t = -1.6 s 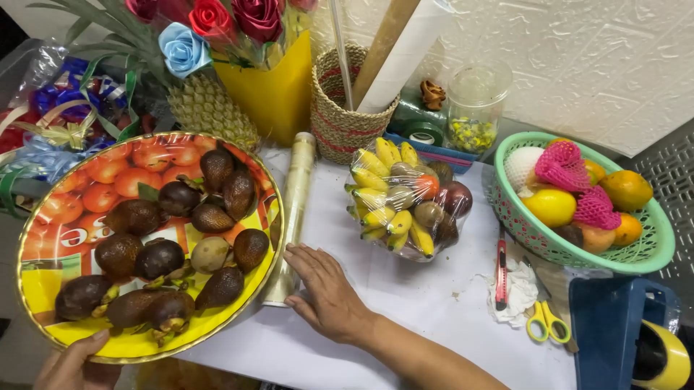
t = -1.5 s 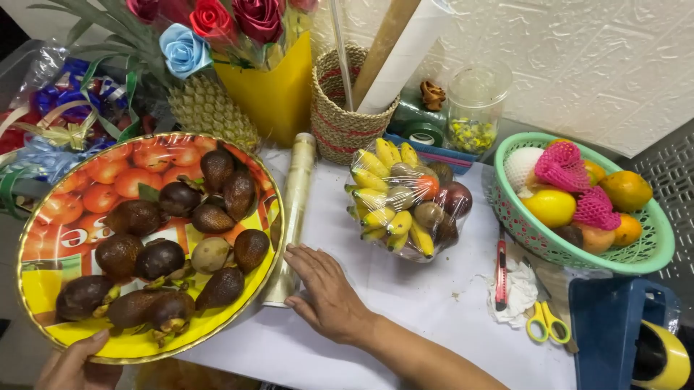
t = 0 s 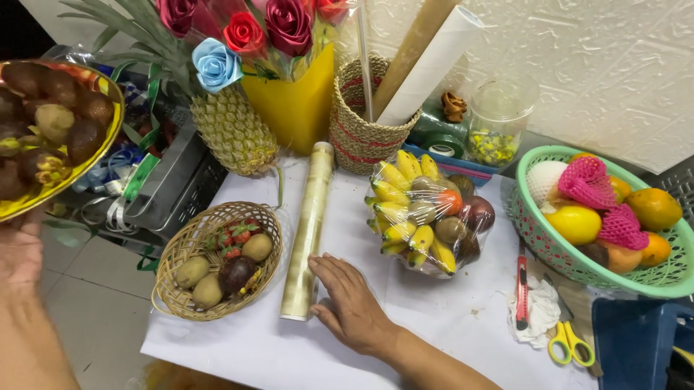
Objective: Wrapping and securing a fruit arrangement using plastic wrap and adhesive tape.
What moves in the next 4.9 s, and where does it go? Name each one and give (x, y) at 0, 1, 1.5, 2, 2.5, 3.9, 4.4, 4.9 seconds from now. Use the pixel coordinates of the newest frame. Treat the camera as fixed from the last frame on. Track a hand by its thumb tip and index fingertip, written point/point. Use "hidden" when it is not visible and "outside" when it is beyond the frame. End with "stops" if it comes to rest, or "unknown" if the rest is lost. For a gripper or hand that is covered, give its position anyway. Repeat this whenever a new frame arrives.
round printed tray of dark fruit: (35, 132) (61, 107) (65, 120) (68, 120) (79, 120) (208, 145) stops
left hand: outside (44, 166)/(43, 145) (62, 180)/(44, 174) (61, 182)/(52, 177) (60, 186)/(62, 186) (395, 258)/(372, 215) (389, 253)/(363, 207) (374, 236)/(364, 202)
right hand: (311, 308)/(311, 266) (306, 307)/(307, 262) (307, 308)/(307, 263) (308, 309)/(308, 264) (308, 306)/(308, 264) (476, 280)/(499, 247) (445, 280)/(501, 241) (469, 282)/(496, 247)

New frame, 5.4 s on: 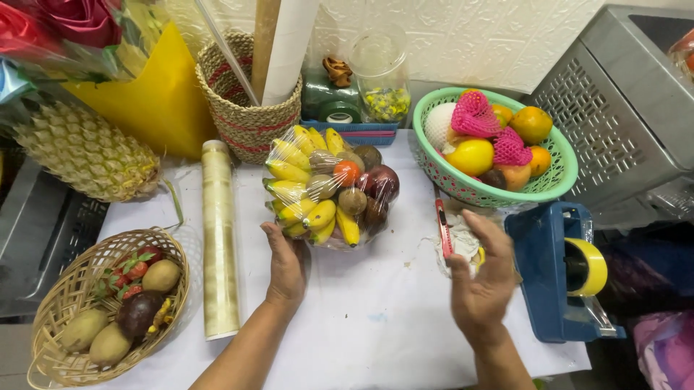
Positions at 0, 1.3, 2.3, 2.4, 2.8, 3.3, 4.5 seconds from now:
strip of clear adhesive tape: hidden (596, 306) (601, 319) (601, 320) (600, 321) (601, 321) (606, 333)
right hand: (458, 253)/(473, 222) (608, 318)/(612, 318) (610, 342)/(608, 345) (605, 339)/(604, 344) stops

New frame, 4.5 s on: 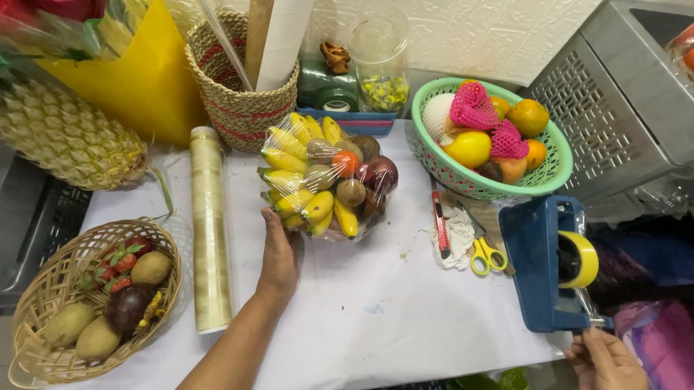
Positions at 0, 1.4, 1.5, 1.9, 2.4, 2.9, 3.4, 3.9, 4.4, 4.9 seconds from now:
strip of clear adhesive tape: (592, 323) (417, 256) (394, 255) (367, 249) (365, 244) (363, 238) (362, 238) (365, 238) (367, 232) (373, 225)
right hand: (588, 328)/(586, 332) (421, 268)/(425, 253) (403, 259)/(398, 255) (371, 257)/(370, 258) (366, 251)/(374, 236) (364, 243)/(378, 235) (362, 241)/(378, 232) (365, 242)/(383, 232) (365, 237)/(384, 229) (372, 229)/(383, 220)

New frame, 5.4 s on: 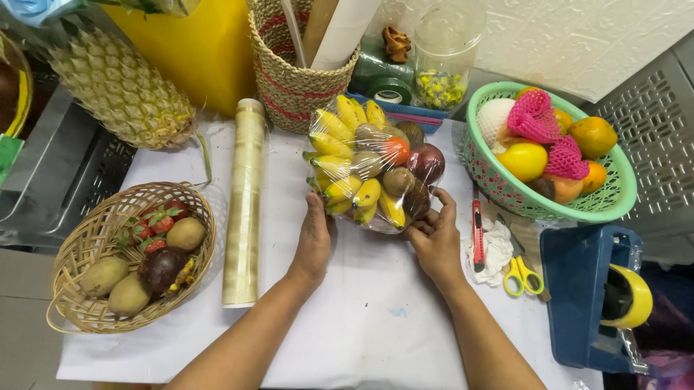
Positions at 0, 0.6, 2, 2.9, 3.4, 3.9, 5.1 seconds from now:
left hand: (312, 191)/(327, 168) (334, 280)/(291, 222) (168, 281)/(73, 272) (301, 198)/(326, 162) (295, 196)/(329, 163) (298, 213)/(310, 178) (297, 207)/(313, 181)
right hand: (405, 229)/(435, 190) (414, 232)/(435, 188) (429, 220)/(442, 187) (473, 221)/(447, 187) (467, 242)/(472, 210) (684, 373)/(677, 367) (659, 348)/(654, 356)

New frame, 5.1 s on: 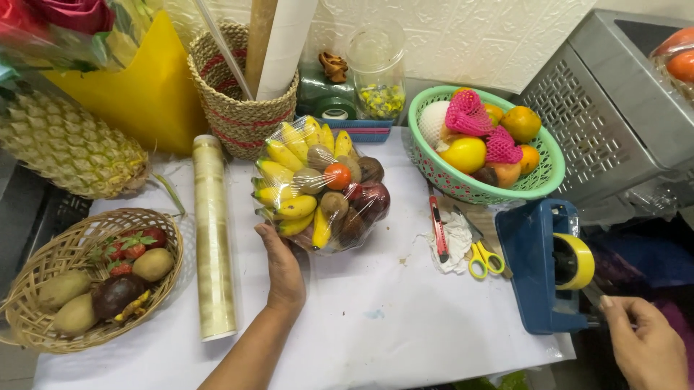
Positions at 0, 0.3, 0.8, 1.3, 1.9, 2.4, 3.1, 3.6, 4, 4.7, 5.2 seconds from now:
strip of clear adhesive tape: (594, 295) (599, 313) (590, 317) (591, 318) (589, 320) (590, 321) (596, 340) (403, 256) (386, 246) (429, 202) (378, 235)
left hand: (256, 227)/(273, 201) (257, 227)/(275, 200) (259, 225)/(274, 198) (259, 224)/(275, 197) (260, 223)/(276, 195) (259, 222)/(275, 195) (258, 220)/(276, 195) (250, 222)/(277, 195) (243, 212)/(274, 179) (253, 218)/(280, 186) (258, 216)/(286, 185)
right hand: (607, 300)/(606, 309) (614, 326)/(608, 335) (589, 334)/(584, 337) (589, 331)/(583, 334) (586, 330)/(583, 333) (589, 331)/(587, 334) (611, 341)/(610, 337) (408, 265)/(404, 251) (387, 256)/(390, 233) (435, 207)/(435, 209) (378, 237)/(379, 235)

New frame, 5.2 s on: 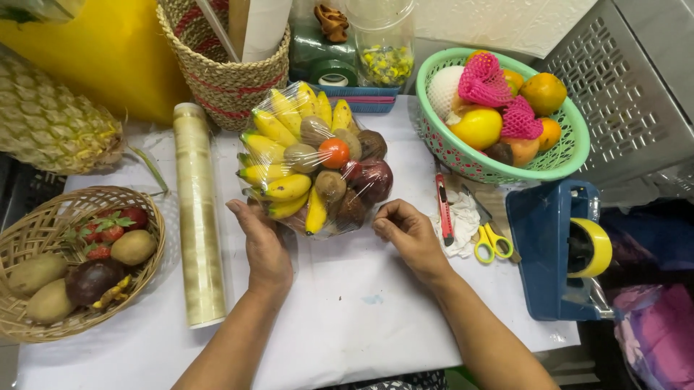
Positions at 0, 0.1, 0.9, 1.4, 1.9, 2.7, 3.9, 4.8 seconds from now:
left hand: (238, 203)/(273, 165) (238, 202)/(272, 164) (241, 197)/(274, 164) (243, 198)/(271, 164) (246, 198)/(267, 164) (233, 199)/(261, 161) (223, 204)/(263, 169) (214, 202)/(261, 165)
right hand: (377, 220)/(378, 218) (373, 218)/(374, 219) (364, 216)/(371, 204) (365, 214)/(365, 219) (367, 211)/(365, 219) (376, 218)/(367, 196) (410, 207)/(407, 191) (618, 312)/(612, 311)

